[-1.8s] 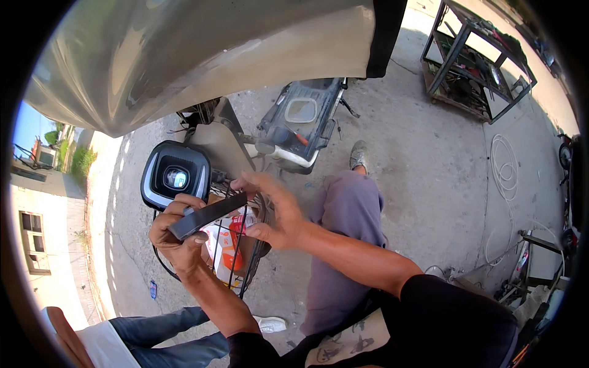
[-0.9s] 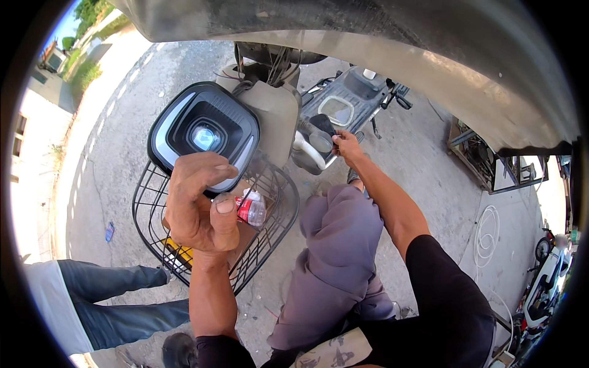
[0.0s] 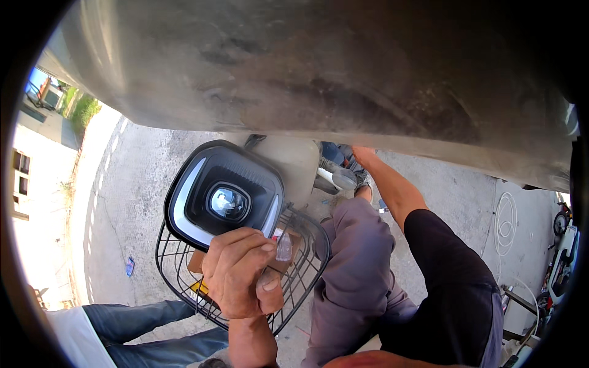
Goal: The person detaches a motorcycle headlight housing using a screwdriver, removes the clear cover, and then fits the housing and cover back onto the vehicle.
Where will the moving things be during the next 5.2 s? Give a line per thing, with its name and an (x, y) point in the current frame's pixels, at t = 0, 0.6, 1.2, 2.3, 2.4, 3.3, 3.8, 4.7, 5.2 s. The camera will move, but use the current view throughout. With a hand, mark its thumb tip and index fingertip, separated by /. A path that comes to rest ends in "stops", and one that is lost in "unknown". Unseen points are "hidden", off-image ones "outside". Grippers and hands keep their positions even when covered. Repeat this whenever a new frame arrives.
clear headlight cover with yellow stripe: (354, 124) (366, 121) (387, 278) (365, 265) (371, 249) (361, 258) (238, 181) (205, 206) (218, 203)
black headlight housing: (225, 198) (226, 195) (222, 178) stops
left hand: (272, 272)/(264, 246) (276, 263)/(267, 240) (363, 271)/(344, 212) (318, 257)/(336, 221) (324, 258)/(333, 216) (359, 270)/(364, 251) (275, 214)/(272, 197) (251, 260)/(232, 220) (251, 255)/(172, 223)
right hand: (354, 141)/(355, 135) (377, 127)/(378, 123) (432, 243)/(413, 241) (415, 232)/(412, 208) (419, 235)/(414, 208) (398, 273)/(365, 141) (235, 224)/(265, 109) (222, 227)/(220, 121) (233, 236)/(205, 133)

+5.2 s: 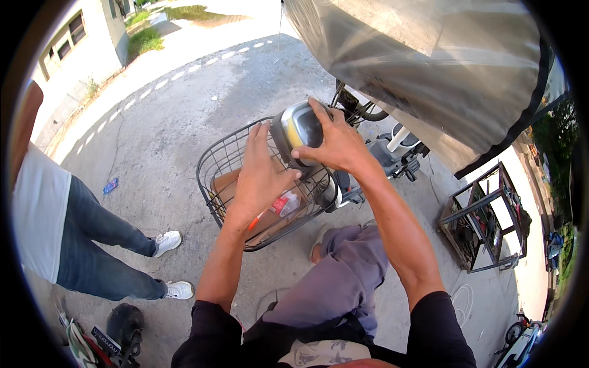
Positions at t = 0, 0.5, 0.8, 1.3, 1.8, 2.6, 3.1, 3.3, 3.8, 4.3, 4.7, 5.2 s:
clear headlight cover with yellow stripe: (305, 130) (305, 128) (306, 129) (304, 128) (305, 128) (303, 127) (306, 129) (308, 129) (308, 129) (306, 131) (307, 133) (296, 121)
left hand: (295, 174)/(268, 124) (304, 173)/(276, 115) (303, 171)/(275, 114) (300, 167)/(275, 116) (298, 131)/(279, 109) (288, 149)/(271, 114) (311, 174)/(278, 111) (313, 172)/(278, 111) (313, 175)/(278, 110) (310, 166)/(276, 112) (300, 163)/(305, 121) (294, 148)/(296, 103)
right hand: (295, 155)/(314, 99) (296, 156)/(319, 100) (295, 156)/(321, 100) (293, 159)/(313, 100) (293, 155)/(328, 105) (290, 152)/(319, 99) (294, 145)/(318, 96) (297, 146)/(319, 99) (295, 151)/(320, 100) (313, 137)/(329, 119) (323, 146)/(332, 135) (316, 145)/(305, 143)

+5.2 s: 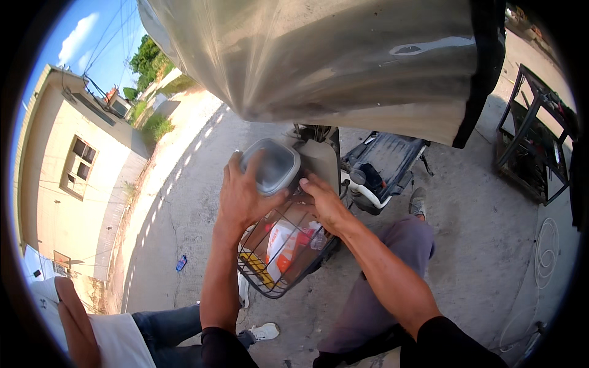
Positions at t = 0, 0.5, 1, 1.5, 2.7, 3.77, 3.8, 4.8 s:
clear headlight cover with yellow stripe: (271, 167) (268, 164) (271, 171) (264, 169) (271, 173) (289, 173) (289, 173) (285, 176)
black headlight housing: (279, 177) (279, 179) (283, 184) (278, 182) (281, 187) (290, 189) stops
left hand: (280, 194)/(257, 154) (269, 186)/(258, 150) (277, 192)/(274, 145) (270, 188)/(268, 144) (281, 196)/(273, 148) (297, 197)/(284, 149) (296, 198)/(284, 149) (280, 178)/(270, 151)
right hand: (301, 179)/(299, 176) (282, 194)/(296, 163) (272, 216)/(305, 157) (275, 213)/(304, 159) (274, 218)/(303, 160) (300, 196)/(306, 162) (304, 190)/(305, 162) (306, 164)/(299, 161)

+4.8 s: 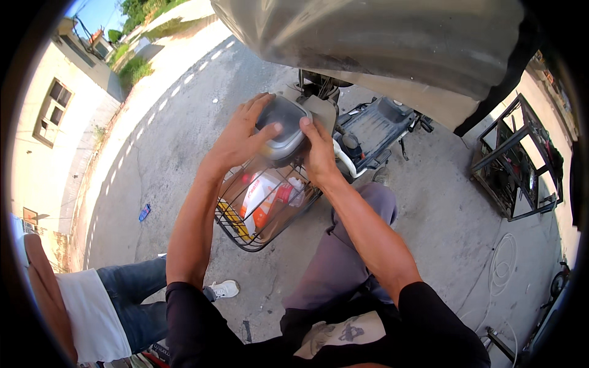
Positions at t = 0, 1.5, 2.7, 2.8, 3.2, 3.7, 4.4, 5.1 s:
clear headlight cover with yellow stripe: (282, 126) (273, 121) (281, 119) (280, 117) (268, 113) (270, 114) (275, 122) (280, 128)
black headlight housing: (283, 142) (281, 136) (284, 138) (285, 137) (276, 133) (278, 134) (280, 140) (279, 141)
left hand: (279, 127)/(271, 99) (280, 150)/(282, 99) (288, 143)/(276, 101) (286, 138)/(275, 102) (268, 120)/(264, 94) (276, 137)/(273, 96) (268, 153)/(278, 96) (292, 145)/(243, 122)
right hand: (306, 118)/(296, 114) (276, 144)/(294, 112) (303, 124)/(299, 113) (298, 131)/(300, 113) (285, 133)/(300, 112) (284, 134)/(298, 112) (298, 115)/(287, 122) (314, 113)/(302, 120)

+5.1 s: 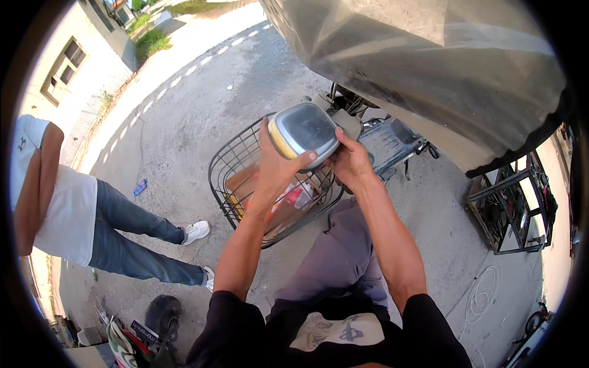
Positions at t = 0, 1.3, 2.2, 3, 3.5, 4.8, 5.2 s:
clear headlight cover with yellow stripe: (304, 133) (314, 134) (344, 115) (353, 115) (353, 116) (309, 128) (315, 129)
black headlight housing: (300, 145) (302, 142) (305, 135) (307, 135) (307, 133) (295, 137) (295, 138)
left hand: (316, 153)/(267, 120) (304, 149)/(275, 118) (315, 145)/(277, 117) (316, 147)/(277, 119) (315, 145)/(276, 119) (306, 142)/(278, 120) (310, 138)/(280, 120)
right hand: (338, 125)/(324, 128) (326, 136)/(347, 121) (339, 123)/(347, 99) (367, 119)/(352, 103) (366, 120)/(354, 103) (304, 159)/(327, 105) (309, 161)/(333, 105)

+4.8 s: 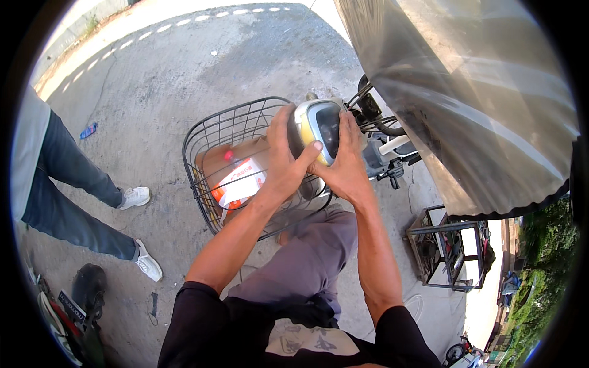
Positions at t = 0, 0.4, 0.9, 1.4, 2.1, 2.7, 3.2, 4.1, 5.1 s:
clear headlight cover with yellow stripe: (321, 132) (327, 134) (323, 133) (316, 126) (317, 127) (319, 131) (313, 134) (313, 135) (307, 135)
black headlight housing: (305, 135) (305, 136) (309, 137) (307, 140) (307, 141) (310, 147) (309, 149) (314, 152) (306, 150)
left hand: (317, 145)/(291, 110) (323, 143)/(293, 110) (315, 131)/(292, 108) (304, 119)/(286, 103) (300, 119)/(287, 93) (307, 150)/(334, 105) (303, 162)/(330, 112) (307, 162)/(338, 128) (322, 138)/(315, 98)
right hand: (304, 161)/(345, 116) (310, 164)/(350, 117) (320, 166)/(351, 122) (335, 150)/(335, 145) (325, 149)/(321, 135) (321, 146)/(310, 137) (338, 139)/(306, 140) (322, 149)/(309, 137) (341, 139)/(307, 136)

